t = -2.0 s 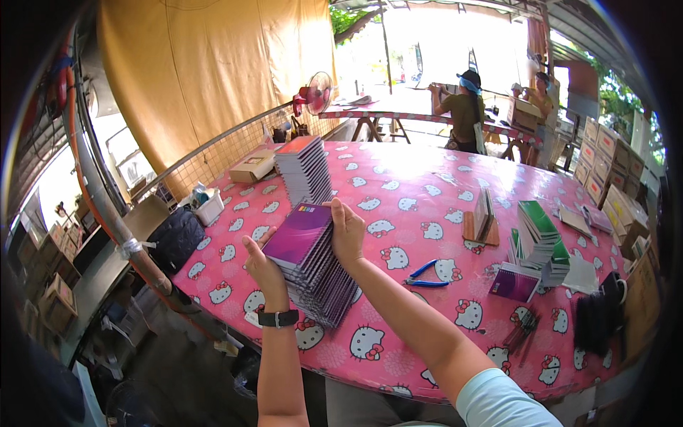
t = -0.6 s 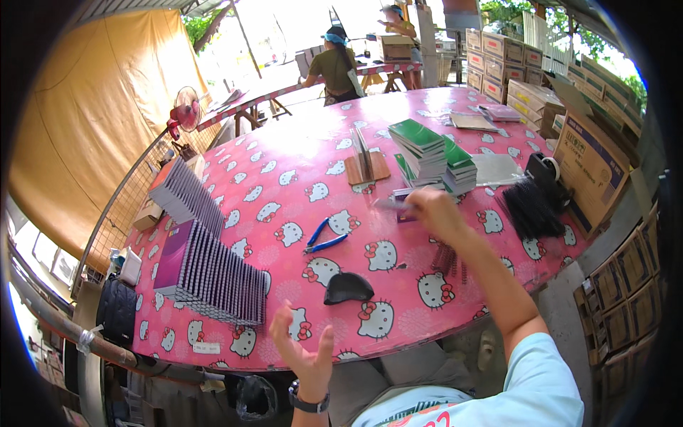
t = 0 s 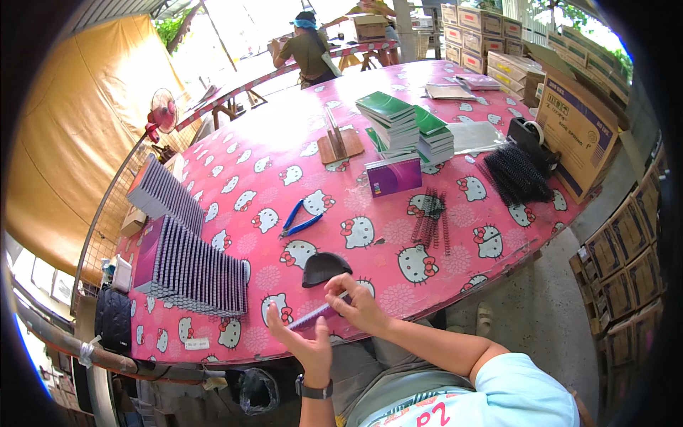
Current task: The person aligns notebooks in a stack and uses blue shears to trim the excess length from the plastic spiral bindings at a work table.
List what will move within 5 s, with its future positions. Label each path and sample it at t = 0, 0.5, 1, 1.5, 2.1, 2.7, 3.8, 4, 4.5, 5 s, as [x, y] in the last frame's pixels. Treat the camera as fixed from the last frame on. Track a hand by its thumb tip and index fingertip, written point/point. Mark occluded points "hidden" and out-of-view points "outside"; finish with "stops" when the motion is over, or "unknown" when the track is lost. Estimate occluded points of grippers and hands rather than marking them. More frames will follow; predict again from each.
purple notebook: [317, 313] [318, 314] [301, 319] [301, 322] [305, 326] [307, 325] [303, 315] [315, 321] [326, 314] [330, 309]
black curved rubber pad: [326, 268] [326, 268] [326, 268] [326, 268] [326, 277] [351, 298] [338, 302] [328, 296] [316, 285] [317, 279]
black spiral coil: hidden [451, 206] [366, 293] [357, 307] [367, 321] [367, 329] [360, 316] [352, 317] [342, 308] [329, 304]
left hand: [318, 316]/[285, 301] [325, 317]/[329, 307] [329, 319]/[323, 312] [335, 321]/[328, 312] [345, 322]/[339, 314] [340, 330]/[324, 319] [322, 324]/[263, 301] [324, 324]/[293, 316] [323, 315]/[301, 307] [321, 312]/[303, 305]
right hand: [327, 298]/[327, 289] [455, 213]/[459, 197] [365, 301]/[350, 292] [355, 311]/[342, 299] [340, 291]/[327, 271] [361, 278]/[353, 278] [361, 307]/[340, 299] [354, 295]/[336, 285] [347, 281]/[330, 275] [351, 272]/[330, 264]

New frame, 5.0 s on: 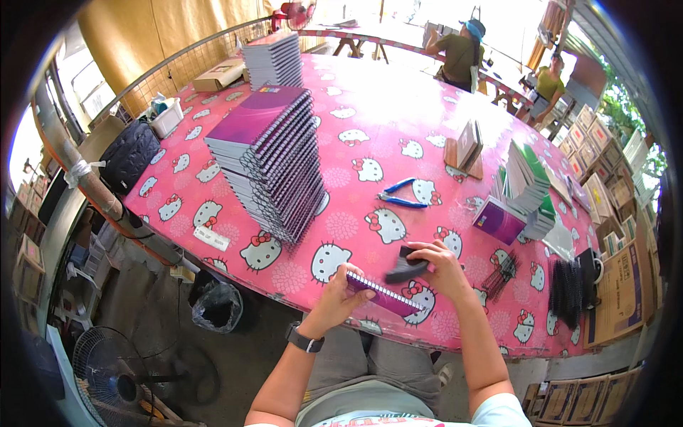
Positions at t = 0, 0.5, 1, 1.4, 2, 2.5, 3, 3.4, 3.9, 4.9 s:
purple notebook: [383, 296] [376, 294] [346, 291] [297, 195] [246, 112] [252, 122] [251, 118] [247, 114] stops
purple notebook: [498, 222] [498, 222] [498, 222] [498, 222] [498, 222] [498, 222] [498, 222] [498, 222] [500, 219] [385, 297]
black curved rubber pad: [407, 266] [425, 268] stops
black spiral coil: [386, 291] [378, 291] [342, 227] [312, 175] [275, 109] [275, 128] [274, 129] hidden hidden hidden
left hand: [372, 293]/[360, 276] [376, 295]/[364, 284] [358, 291]/[344, 279] [284, 230]/[236, 175] [223, 124]/[217, 111] [203, 120]/[218, 118] [197, 114]/[217, 115] [147, 187]/[150, 160] [339, 291]/[328, 281] [382, 309]/[403, 300]
right hand: [420, 275]/[411, 256] [372, 299]/[382, 282] [355, 298]/[356, 282] [308, 160]/[309, 135] [285, 87]/[292, 78] [299, 78]/[295, 85] [295, 79]/[298, 92] [380, 179]/[376, 164] [505, 216]/[510, 210] [506, 253]/[511, 258]

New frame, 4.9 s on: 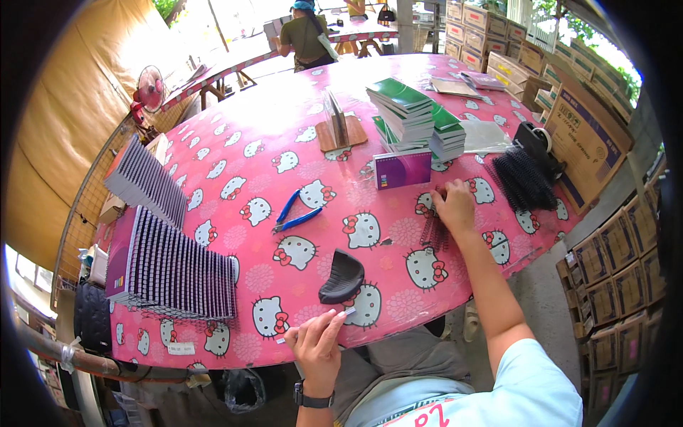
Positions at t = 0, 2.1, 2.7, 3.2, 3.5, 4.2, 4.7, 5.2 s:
purple notebook: [318, 325] [304, 331] [311, 338] [302, 333] [315, 329] [325, 324] [315, 346] [317, 350]
black curved rubber pad: [341, 278] [341, 278] [368, 316] [342, 307] [328, 304] [324, 262] [337, 271] [337, 271]
black spiral coil: [435, 219] [353, 322] [370, 330] [366, 324] [353, 324] [331, 313] [318, 336] [323, 342]
left hand: [332, 330]/[342, 314] [346, 334]/[336, 320] [334, 336]/[314, 328] [333, 331]/[309, 320] [325, 328]/[291, 315] [326, 322]/[298, 315] [332, 339]/[313, 331] [325, 344]/[309, 337]
right hand: [433, 192]/[442, 193] [353, 333]/[331, 306] [371, 319]/[355, 312] [354, 314]/[344, 304] [346, 311]/[336, 307] [334, 308]/[319, 282] [313, 356]/[296, 322] [310, 354]/[308, 336]

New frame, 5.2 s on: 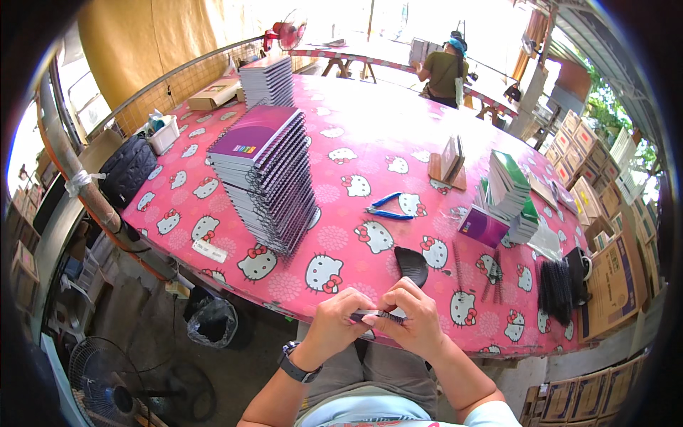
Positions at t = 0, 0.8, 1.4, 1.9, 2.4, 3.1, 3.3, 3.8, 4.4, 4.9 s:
purple notebook: [378, 317] [258, 112] [253, 128] stops
purple notebook: [483, 227] [483, 227] [483, 227] [478, 226] [453, 247] [367, 291] [369, 293] [365, 296] [367, 299] [368, 301]
black curved rubber pad: [411, 266] [411, 266] [411, 266] [411, 266] [411, 266] [411, 266] [411, 266] [411, 266] [411, 266] [398, 273]
black spiral coil: [458, 267] [458, 267] [458, 267] [458, 267] [458, 267] [458, 267] [457, 269] [424, 306] [415, 313] [421, 328]
left hand: [373, 320]/[368, 306] [219, 126]/[210, 118] [165, 180]/[172, 158] [315, 274]/[317, 269] [372, 284]/[350, 254] [364, 300]/[379, 289] [370, 303]/[383, 294] [380, 308]/[385, 298] [392, 315]/[394, 300] [395, 316]/[388, 306]
right hand: [368, 317]/[378, 302] [300, 90]/[299, 87] [341, 153]/[341, 141] [485, 227]/[490, 216] [444, 254]/[450, 247] [419, 254]/[427, 244] [450, 261]/[456, 251] [412, 309]/[410, 298] [406, 310]/[401, 291] [399, 298]/[388, 268]

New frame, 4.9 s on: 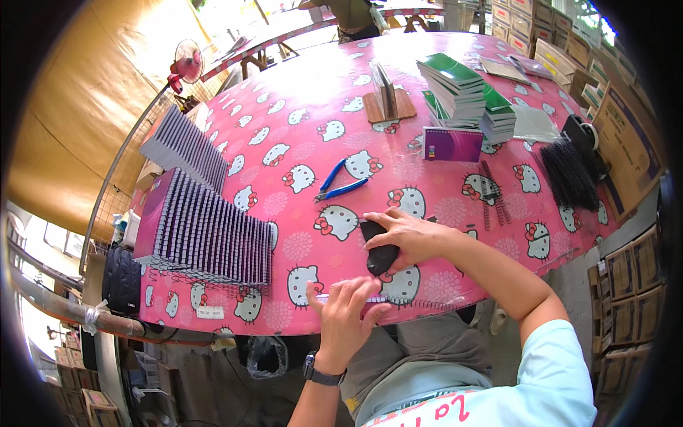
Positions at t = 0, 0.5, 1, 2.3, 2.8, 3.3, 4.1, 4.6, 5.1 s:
purple notebook: [350, 300] [334, 303] [346, 299] [334, 311] [329, 319] [326, 326] [266, 323] [113, 236] [152, 219]
black curved rubber pad: [379, 248] [394, 270] [384, 277] [385, 253] stops
black spiral coil: [418, 304] [412, 303] [360, 289] [339, 300] [344, 307] [344, 317] [182, 258] [103, 210] [177, 209]
left hand: [387, 301]/[376, 293] [371, 308]/[358, 298] [362, 299]/[326, 274] [353, 299]/[337, 294] [353, 309]/[339, 302] [346, 319]/[331, 312] [304, 309]/[263, 285] [115, 230]/[97, 226] [125, 234]/[145, 224]
right hand: [395, 270]/[367, 246] [399, 292]/[388, 275] [405, 281]/[383, 280] [353, 315]/[339, 285] [339, 320]/[335, 302] [331, 334]/[328, 316] [279, 304]/[275, 287] [132, 154]/[141, 112] [167, 161]/[179, 164]

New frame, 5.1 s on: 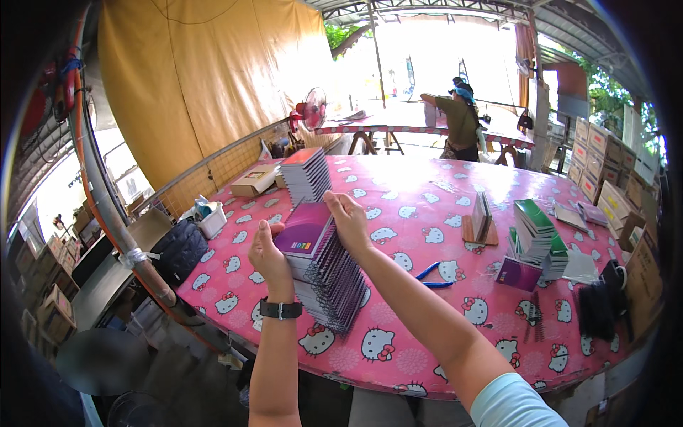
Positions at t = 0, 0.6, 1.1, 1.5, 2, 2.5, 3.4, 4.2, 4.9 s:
purple notebook: [519, 274] [519, 274] [502, 286] [429, 361] [423, 364] [425, 363] [423, 361] [419, 363] [419, 365]
black spiral coil: hidden hidden hidden [548, 313] [548, 313] [547, 320] [476, 350] [471, 359] [479, 375]
left hand: [265, 222]/[283, 226] [216, 299]/[225, 286] [397, 346]/[380, 329] [416, 365]/[411, 355] [430, 369]/[443, 359] [435, 369]/[446, 361] [440, 367]/[446, 358] [440, 370]/[444, 363] [452, 378]/[446, 370]
right hand: [332, 193]/[332, 201] [490, 265]/[490, 257] [503, 290]/[505, 285] [445, 357]/[447, 351] [483, 327]/[480, 325] [547, 301]/[551, 297] [462, 353]/[464, 338] [459, 374]/[457, 363] [450, 365]/[442, 336]

